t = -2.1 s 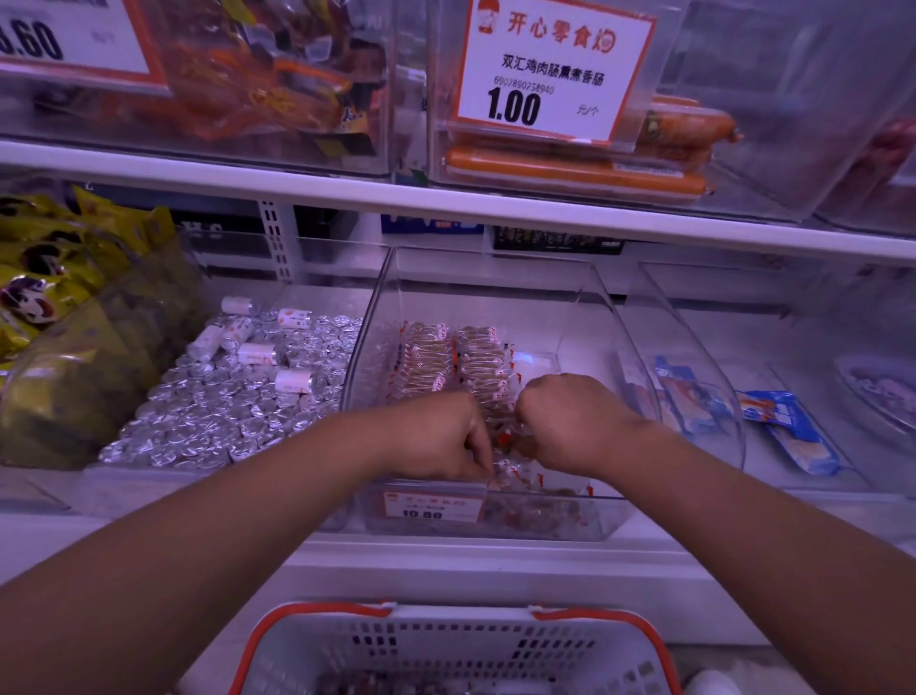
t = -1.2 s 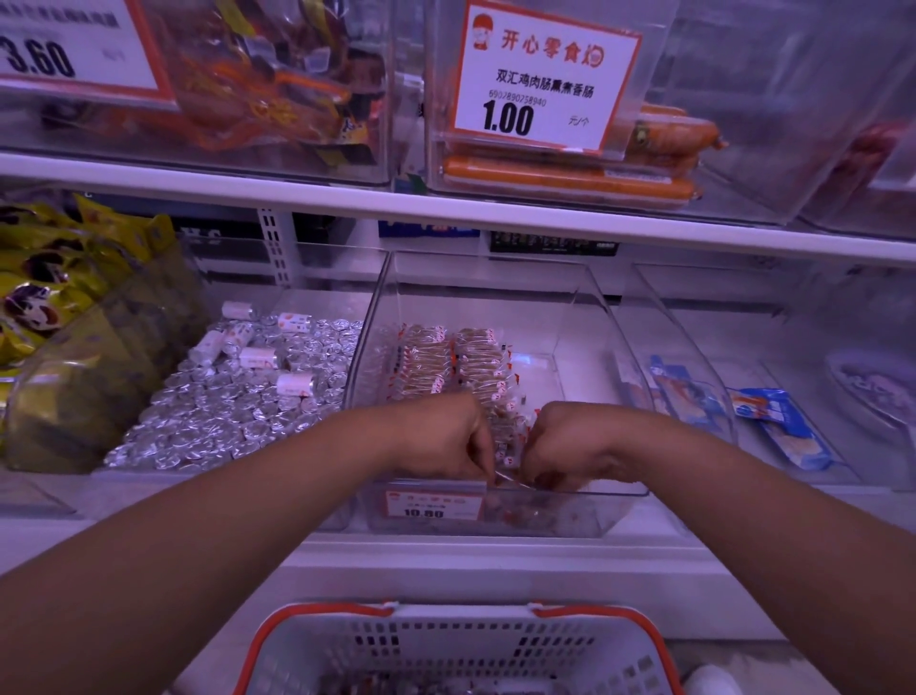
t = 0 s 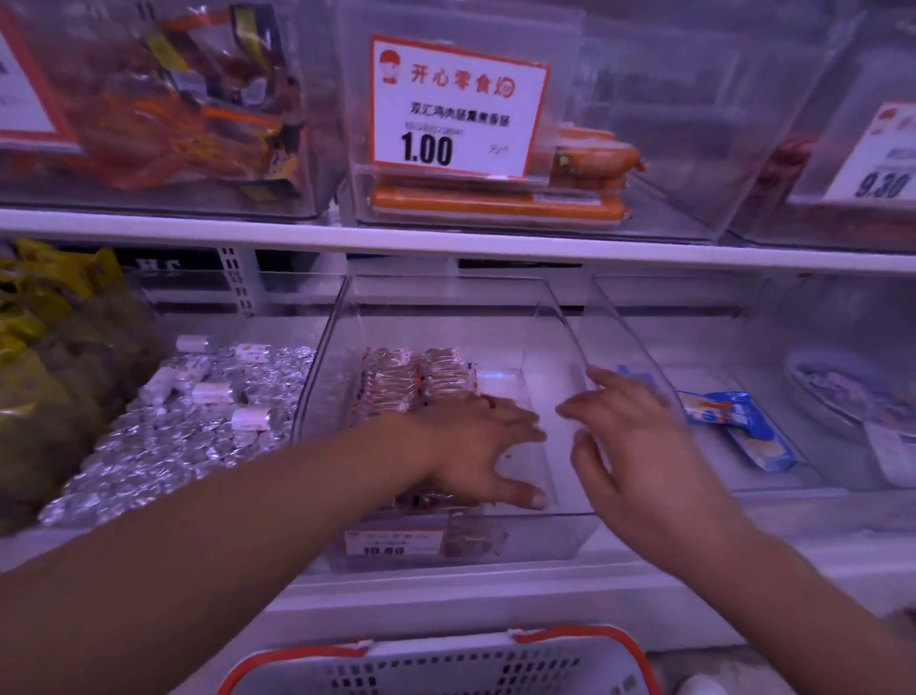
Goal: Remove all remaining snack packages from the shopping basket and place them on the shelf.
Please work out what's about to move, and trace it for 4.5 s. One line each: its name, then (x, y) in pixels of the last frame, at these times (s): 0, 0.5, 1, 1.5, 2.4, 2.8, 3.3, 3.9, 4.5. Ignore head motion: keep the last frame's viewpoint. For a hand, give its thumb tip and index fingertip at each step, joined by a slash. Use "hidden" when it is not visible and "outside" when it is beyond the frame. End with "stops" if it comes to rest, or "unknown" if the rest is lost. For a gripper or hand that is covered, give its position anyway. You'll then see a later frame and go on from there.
left hand: (540, 503)/(538, 440) (512, 442)/(510, 418) (497, 398)/(502, 371) (506, 413)/(503, 369) (531, 485)/(486, 540) outside outside outside outside
right hand: (589, 439)/(568, 421) (578, 466)/(542, 450) (578, 467)/(543, 453) (578, 469)/(544, 446) outside outside outside outside outside

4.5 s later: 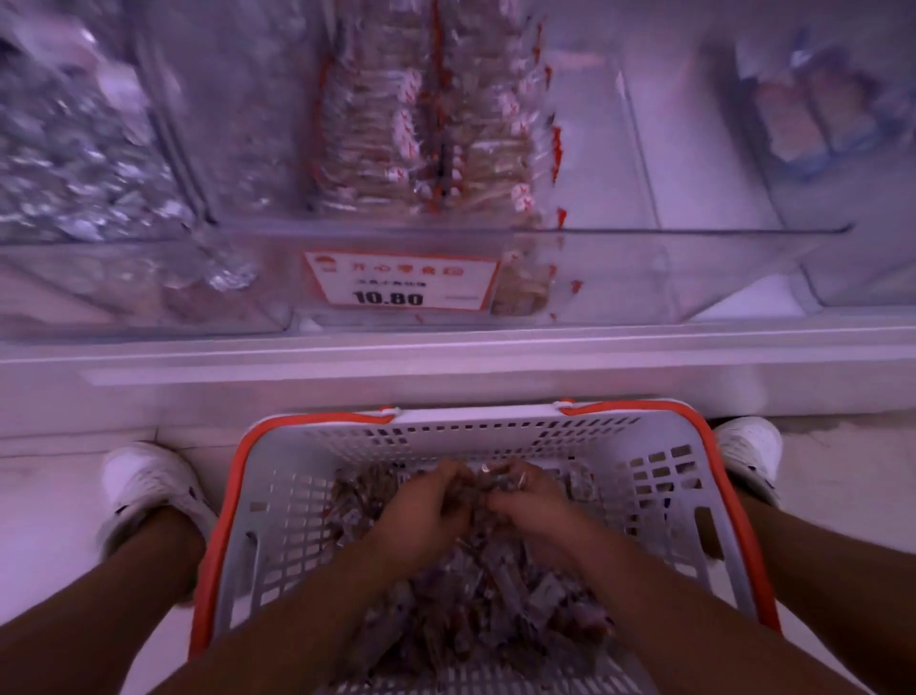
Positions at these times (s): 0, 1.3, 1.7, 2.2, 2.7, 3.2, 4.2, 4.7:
bunch of clear-wrapped brown snacks: (479, 490) (537, 450) (524, 432) (522, 416) (513, 398) (460, 406) (539, 422) (546, 350)
left hand: (470, 508)/(474, 486) (539, 361)/(521, 401) (444, 317)/(530, 418) (488, 387)/(520, 368) (503, 404)/(505, 391) (473, 341)/(491, 348) (512, 370)/(549, 303) unknown
right hand: (484, 508)/(480, 484) (548, 481)/(531, 394) (626, 405)/(623, 353) (675, 399)/(642, 279) (636, 387)/(603, 306) (576, 420)/(496, 331) (602, 331)/(465, 367) (687, 259)/(496, 275)

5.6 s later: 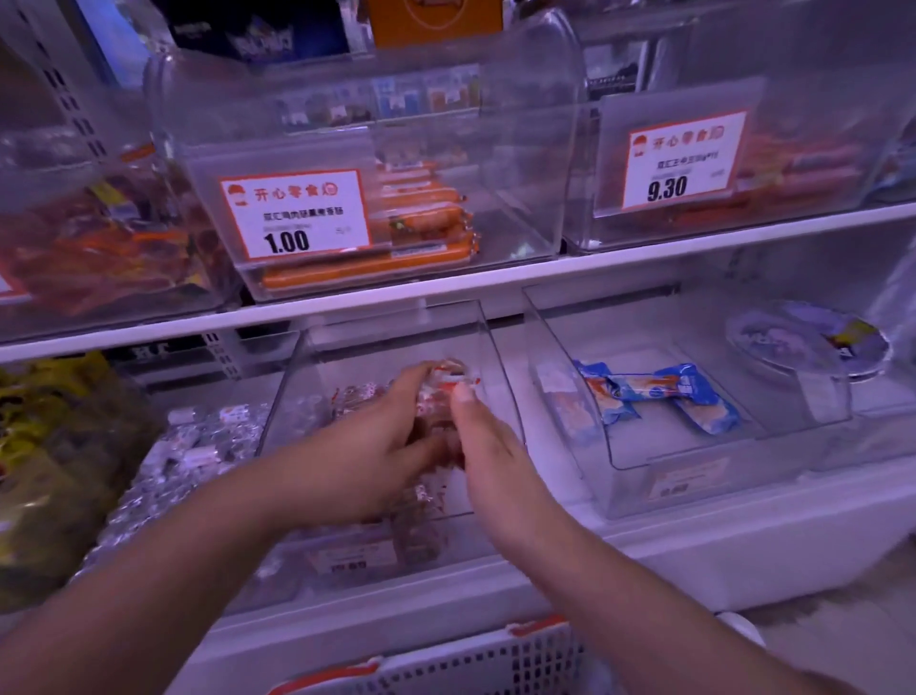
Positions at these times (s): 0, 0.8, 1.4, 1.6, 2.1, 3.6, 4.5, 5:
bunch of clear-wrapped brown snacks: (442, 401) (472, 392) (467, 391) stops
bunch of clear-wrapped brown snacks: hidden hidden hidden hidden hidden (458, 669) (397, 667) (390, 684)
left hand: (463, 431)/(464, 370) (476, 409)/(475, 354) (458, 404)/(456, 384) (455, 392)/(451, 356) outside (439, 649)/outside (382, 605)/(420, 591) (397, 639)/(417, 618)
right hand: (455, 383)/(404, 413) (513, 412)/(503, 394) (506, 432)/(508, 395) (538, 458)/(536, 423) outside (486, 665)/(463, 649) (407, 634)/(389, 632) (427, 606)/(411, 591)

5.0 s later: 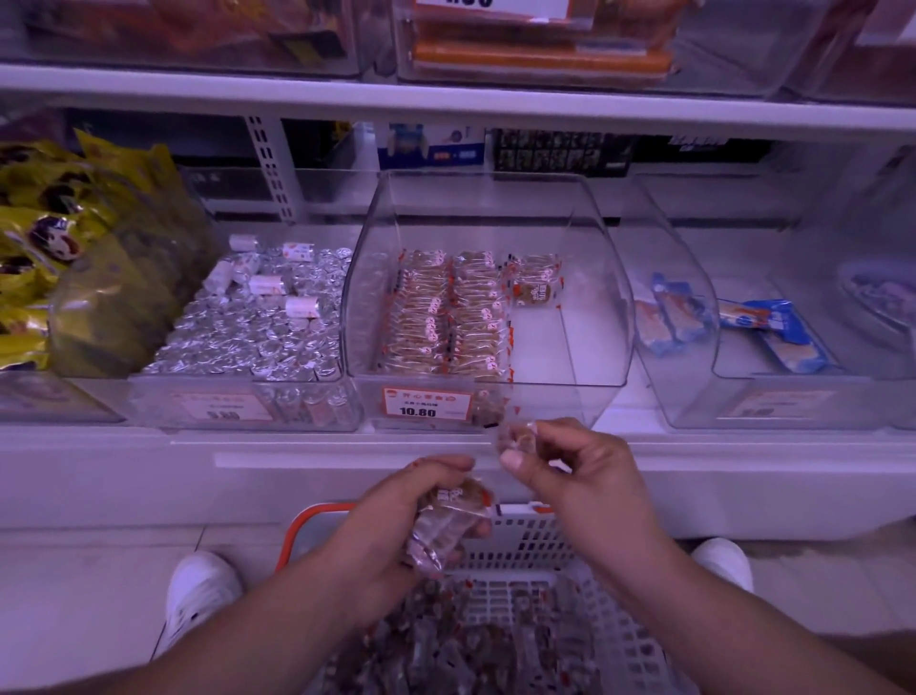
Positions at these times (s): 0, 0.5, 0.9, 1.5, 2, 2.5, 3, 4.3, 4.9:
bunch of clear-wrapped brown snacks: (461, 513) (462, 506) (456, 497) (454, 495) (457, 484) (484, 402) (565, 262) (536, 311) (536, 311)
left hand: (472, 478)/(486, 467) (448, 466)/(508, 466) (456, 457)/(451, 425) (457, 459)/(460, 433) (480, 451)/(463, 425) (488, 421)/(462, 367) (557, 304)/(564, 261) (532, 446)/(543, 438) (446, 683)/(455, 631)
right hand: (503, 458)/(496, 439) (482, 496)/(476, 441) (467, 512)/(471, 484) (477, 500)/(471, 421) (477, 497)/(422, 482) (480, 437)/(474, 388) (643, 316)/(652, 285) (602, 488)/(589, 480) outside/(520, 660)

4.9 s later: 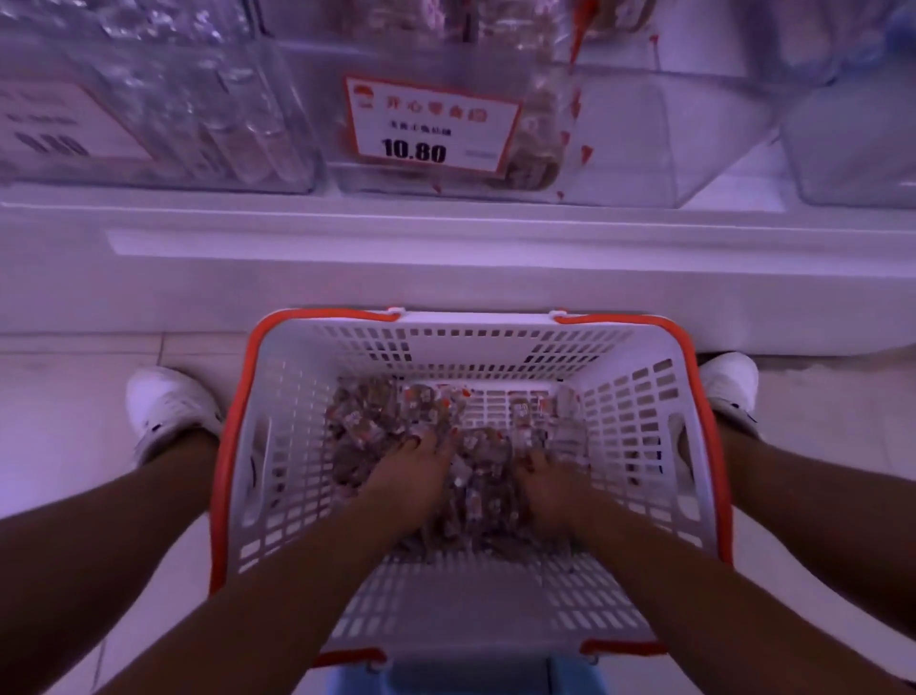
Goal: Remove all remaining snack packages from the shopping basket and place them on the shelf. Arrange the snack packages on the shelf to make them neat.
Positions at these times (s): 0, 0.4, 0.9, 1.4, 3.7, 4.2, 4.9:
bunch of clear-wrapped brown snacks: hidden hidden (531, 479) (520, 412) (518, 245) (502, 255) (533, 235)
left hand: (443, 478)/(452, 435) (484, 516)/(487, 475) (496, 517)/(498, 475) (457, 421)/(455, 426) unknown
right hand: (518, 517)/(515, 457) (526, 528)/(520, 498) (553, 482)/(551, 472) (546, 414)/(537, 406) (555, 218)/(547, 182) (484, 290)/(495, 170) (516, 277)/(529, 195)

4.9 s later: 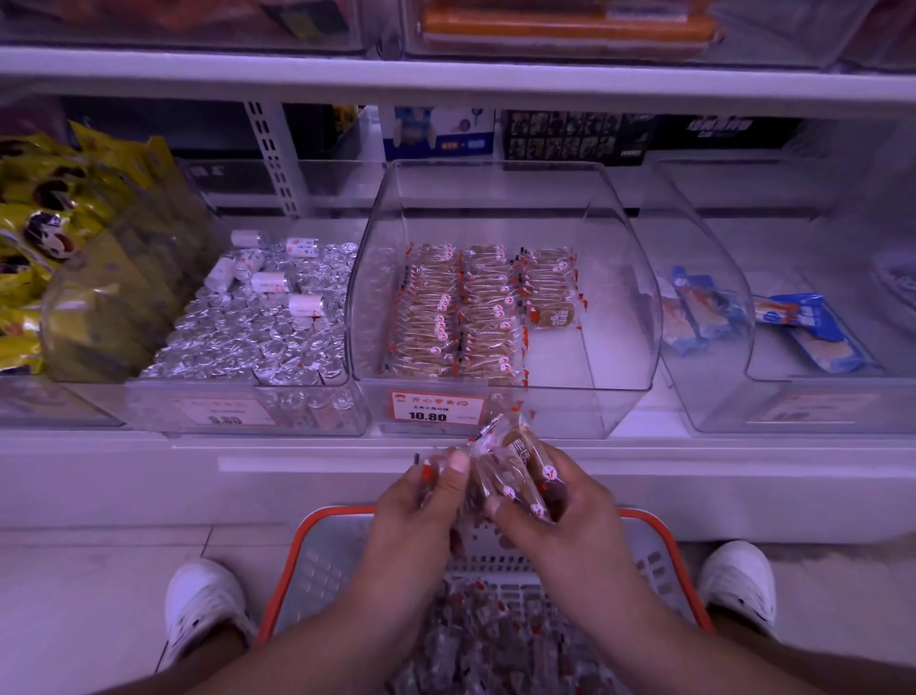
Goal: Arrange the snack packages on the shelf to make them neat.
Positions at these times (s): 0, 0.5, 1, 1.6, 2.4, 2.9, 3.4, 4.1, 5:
bunch of clear-wrapped brown snacks: (498, 473) (501, 469) (480, 493) (479, 475) (482, 484) (477, 469) (522, 273) (481, 340) (561, 346)
left hand: (464, 451)/(489, 466) (439, 467)/(455, 443) (486, 463)/(484, 440) (470, 452)/(448, 426) (498, 473)/(474, 400) (500, 504)/(489, 408) (563, 329)/(525, 176) (472, 370)/(476, 274) (577, 372)/(571, 287)
right hand: (491, 498)/(493, 450) (502, 475)/(502, 454) (501, 482)/(472, 485) (521, 459)/(503, 463) (516, 472)/(449, 458) (514, 447)/(447, 453) (515, 341)/(523, 318) (463, 370)/(491, 255) (659, 313)/(667, 260)

